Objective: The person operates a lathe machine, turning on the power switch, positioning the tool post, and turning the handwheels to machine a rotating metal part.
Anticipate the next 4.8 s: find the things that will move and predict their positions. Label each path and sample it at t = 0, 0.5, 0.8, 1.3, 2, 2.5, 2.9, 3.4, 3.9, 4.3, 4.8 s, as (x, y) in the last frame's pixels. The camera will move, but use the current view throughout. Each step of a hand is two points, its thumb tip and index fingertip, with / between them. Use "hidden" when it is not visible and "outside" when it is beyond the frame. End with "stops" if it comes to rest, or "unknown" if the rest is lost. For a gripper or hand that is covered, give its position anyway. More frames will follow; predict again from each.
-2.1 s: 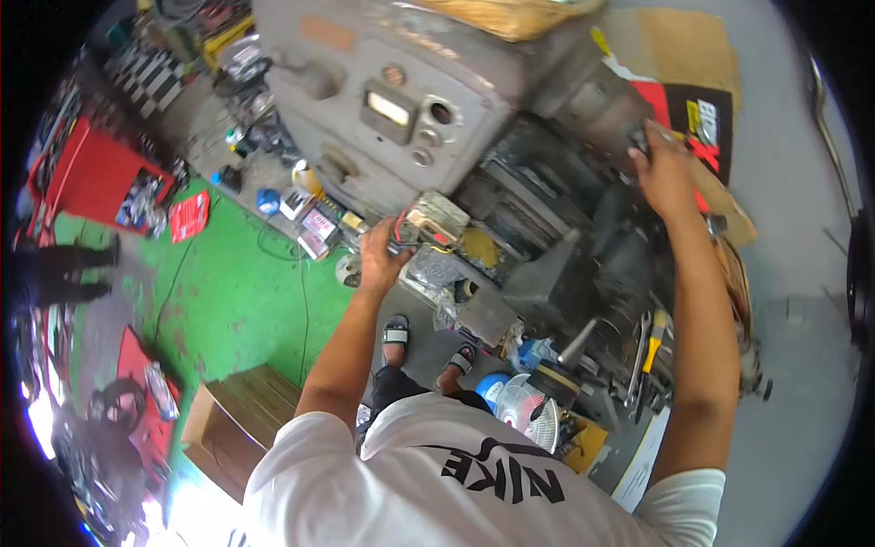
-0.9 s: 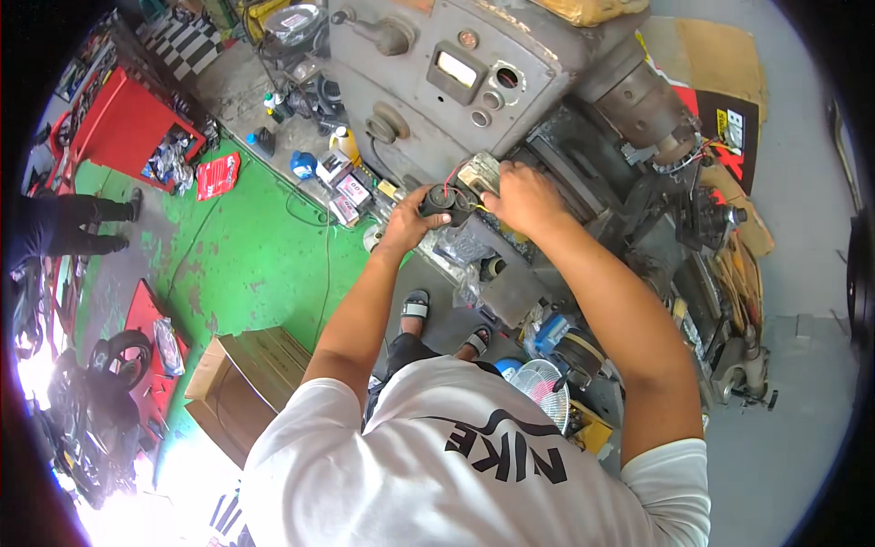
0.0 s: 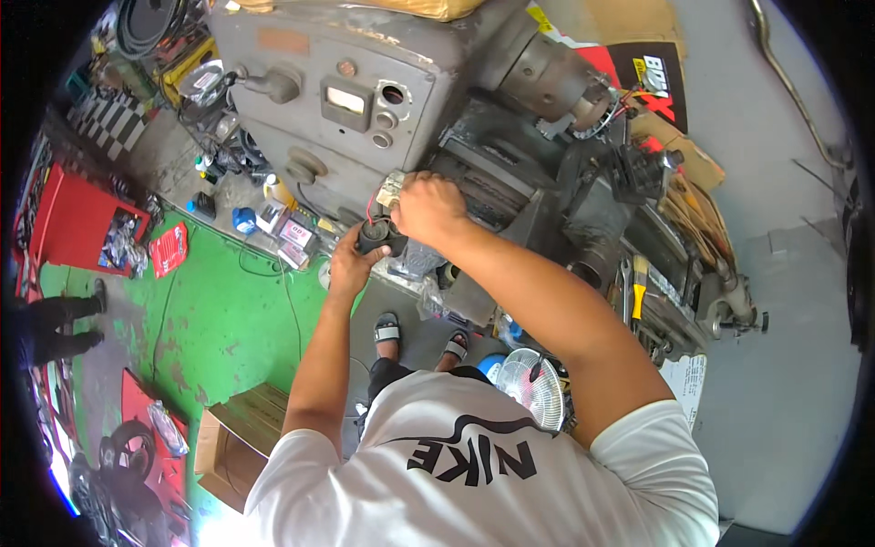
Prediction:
round black rotary power switch: (376, 232) (382, 232) (379, 221) (422, 221) hidden hidden hidden hidden hidden hidden hidden
compound slide dial with silver crank handle: (588, 271) (588, 271) (588, 271) (588, 271) (581, 273) (595, 270) (572, 269) (568, 268) (568, 265) (546, 261) (550, 271)
silver-rimmed carriage handwheel: hidden hidden hidden hidden (548, 339) (548, 341) (559, 341) (559, 343) (568, 341) (567, 341) (557, 342)
left hand: (387, 253)/(372, 227) (387, 250)/(371, 224) (376, 242)/(361, 215) (356, 293)/(354, 284) (532, 269)/(528, 296) (558, 296)/(540, 293) (546, 295)/(527, 295) (563, 283)/(528, 272) (582, 272)/(544, 259) (558, 282)/(536, 252) (564, 255)/(559, 279)
right hand: (402, 203)/(419, 187) (406, 206)/(420, 194) (413, 207)/(421, 191) (430, 241)/(438, 213) (560, 392)/(564, 410) (546, 385)/(534, 378) (545, 369)/(526, 368) (538, 369)/(521, 376) (547, 365)/(530, 374) (545, 365)/(531, 374) (533, 365)/(528, 370)

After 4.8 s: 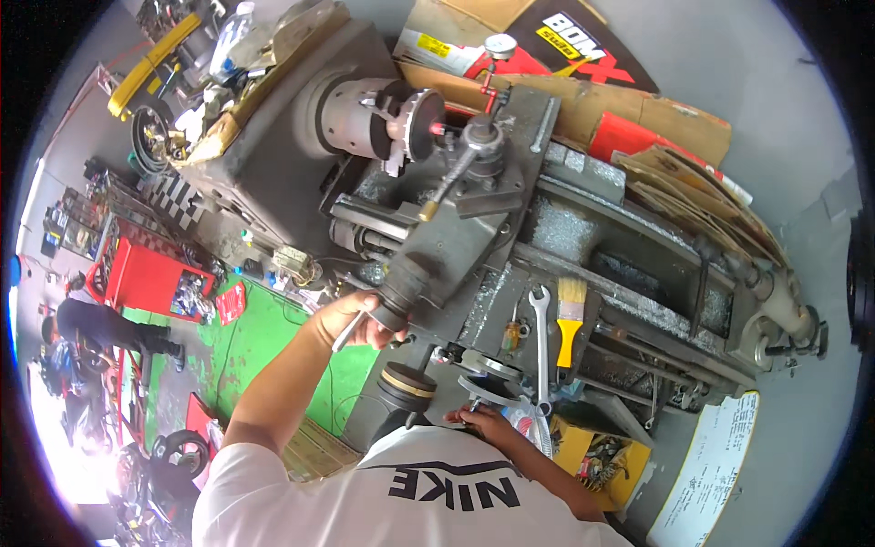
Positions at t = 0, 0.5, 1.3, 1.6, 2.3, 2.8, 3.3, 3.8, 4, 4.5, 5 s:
compound slide dial with silver crank handle: (383, 315) (402, 315) (402, 315) (402, 315) (383, 312) (382, 310) stops
left hand: (374, 297)/(397, 322) (444, 188)/(451, 177) (458, 183)/(464, 176) (454, 183)/(459, 173) (368, 285)/(381, 299) (397, 327)/(372, 289) (399, 328)/(372, 294) (378, 301)/(396, 321) (357, 288)/(388, 335) (392, 397)/(414, 417) (424, 411)/(431, 414)
right hand: (464, 415)/(458, 419) (475, 415)/(469, 412) (478, 413)/(475, 411) (476, 412)/(471, 412) (470, 408)/(464, 415) (460, 408)/(455, 416) (459, 411)/(454, 417) (461, 409)/(455, 414) (464, 410)/(458, 415) (500, 435)/(495, 436) (203, 196)/(274, 213)

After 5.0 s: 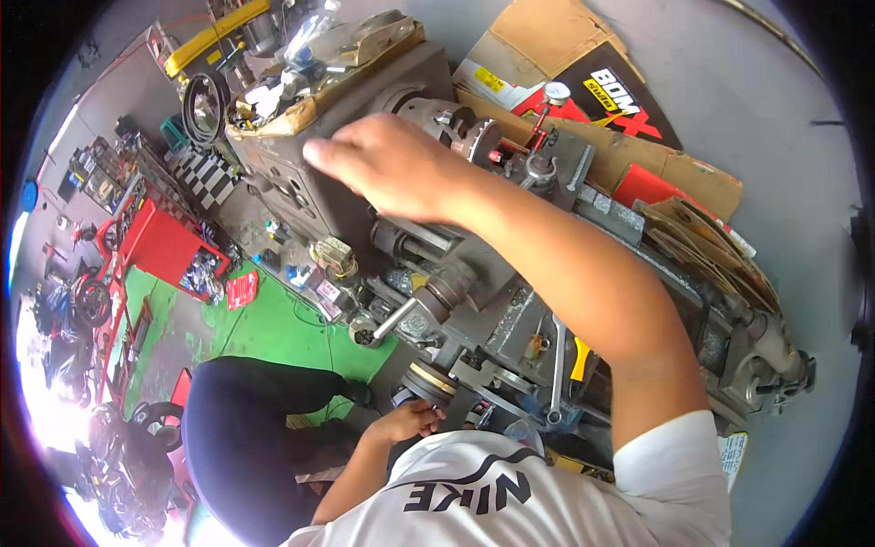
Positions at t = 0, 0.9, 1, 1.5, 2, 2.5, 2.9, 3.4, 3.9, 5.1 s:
left hand: (435, 414)/(440, 419) (435, 415)/(437, 423) (435, 415)/(436, 421) (433, 410)/(435, 421) (410, 398)/(404, 399) (408, 401)/(401, 405) (431, 423)/(422, 428) (412, 407)/(407, 412) (406, 400)/(398, 409) (422, 435)/(415, 438)
right hand: (324, 154)/(378, 189) (502, 211)/(555, 190) (502, 213)/(551, 190) (512, 220)/(549, 176) (516, 447)/(525, 448) (468, 422)/(463, 418) (470, 423)/(460, 427) (468, 429)/(463, 435) (483, 426)/(473, 435) (535, 221)/(535, 158)

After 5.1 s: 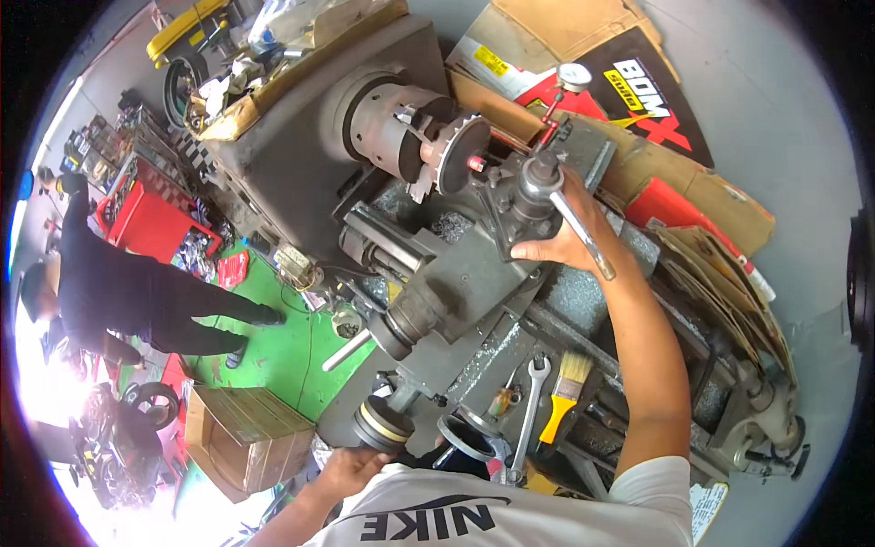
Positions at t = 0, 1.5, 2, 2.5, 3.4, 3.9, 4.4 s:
cross-slide handwheel with brass ring: (383, 425) (379, 436) stops
left hand: (378, 465)/(374, 465) (375, 476)/(379, 478) (345, 457)/(348, 454) (406, 454)/(408, 447) (382, 476)/(385, 463) (416, 423)/(415, 412) (373, 477)/(383, 474)

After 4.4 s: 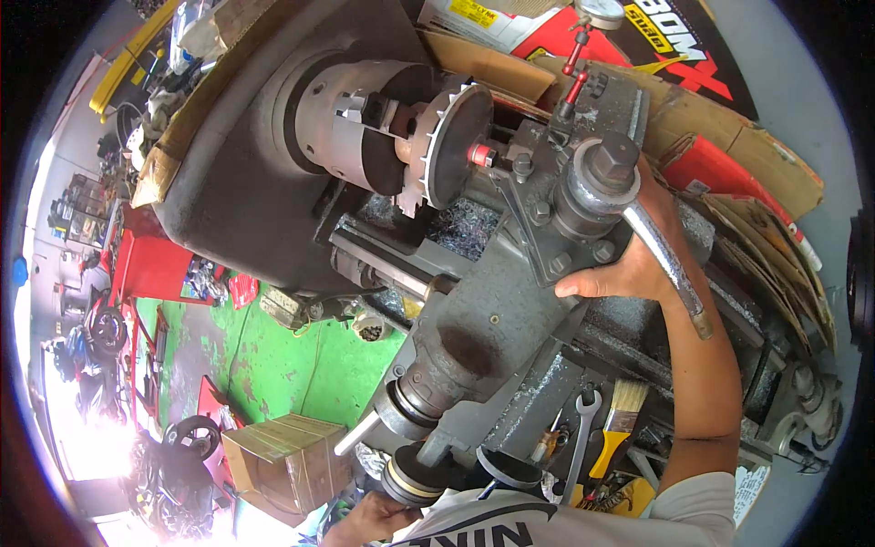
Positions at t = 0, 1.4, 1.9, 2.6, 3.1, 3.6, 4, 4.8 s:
cross-slide handwheel with brass ring: (414, 477) (418, 466) (418, 463) (407, 446) (411, 464) (414, 465) (412, 462) (409, 453)
silver-rimmed carriage handwheel: (509, 468) (509, 468) (509, 468) (509, 468) (512, 468) (511, 469) (509, 468) (503, 451)
steel tool post with locking lever: (588, 196) (574, 184) stops
left hand: (415, 520)/(425, 514) (410, 506)/(405, 509) (405, 503)/(406, 498) (414, 473)/(414, 476) (401, 501)/(404, 502) (396, 500)/(400, 509) (402, 503)/(401, 512) (423, 489)/(420, 479)
right hand: (565, 284)/(578, 164) (850, 299)/(839, 328) (816, 284)/(788, 339) (502, 515)/(496, 503) (483, 481)/(469, 468) (486, 471)/(470, 477) (469, 460)/(454, 468) (520, 449)/(518, 446)

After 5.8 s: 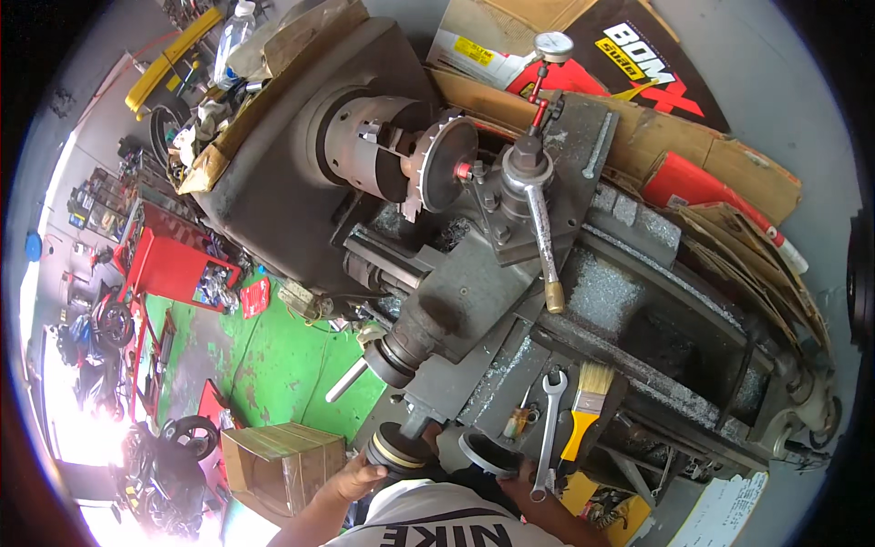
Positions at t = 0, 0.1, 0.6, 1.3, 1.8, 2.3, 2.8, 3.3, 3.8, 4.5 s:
left hand: (384, 475)/(402, 442) (387, 477)/(394, 437) (375, 469)/(400, 446) (382, 472)/(403, 446) (383, 471)/(402, 442) (386, 475)/(405, 447) (385, 474)/(402, 443) (392, 483)/(390, 445) (409, 487)/(378, 441) (410, 486)/(379, 439)
right hand: (497, 469)/(496, 456) (498, 470)/(498, 456) (498, 467)/(499, 448) (496, 474)/(501, 448) (495, 482)/(496, 459) (497, 477)/(497, 456) (495, 480)/(494, 459) (499, 488)/(498, 464) (496, 479)/(499, 451) (499, 478)/(500, 454)

